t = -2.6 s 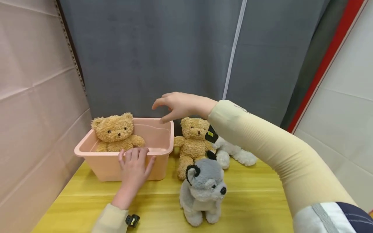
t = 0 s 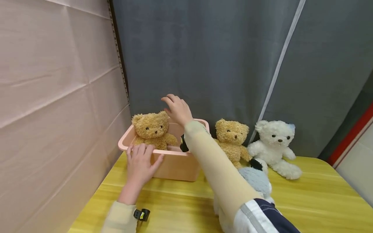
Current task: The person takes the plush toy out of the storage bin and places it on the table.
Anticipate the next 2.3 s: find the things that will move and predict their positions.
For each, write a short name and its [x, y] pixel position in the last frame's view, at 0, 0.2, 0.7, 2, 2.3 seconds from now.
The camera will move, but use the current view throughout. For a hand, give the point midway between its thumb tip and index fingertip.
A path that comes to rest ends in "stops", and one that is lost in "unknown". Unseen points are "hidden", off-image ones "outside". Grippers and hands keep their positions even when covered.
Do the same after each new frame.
right hand: [161, 105] [158, 112] [151, 127] [153, 128] [156, 123]

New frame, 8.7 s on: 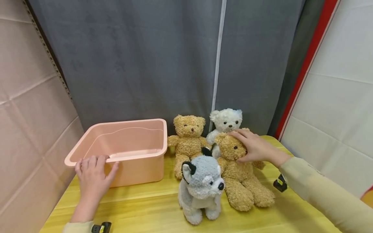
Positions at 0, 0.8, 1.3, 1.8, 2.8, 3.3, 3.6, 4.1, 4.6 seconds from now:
tan plush teddy bear: [240, 170] [239, 169] [241, 167] [246, 163] [243, 169] [238, 159] [236, 165] [240, 167] [238, 160]
right hand: [233, 149] [235, 147] [238, 147] [250, 137] [248, 145] [245, 143] [237, 152] [240, 153] [234, 137]

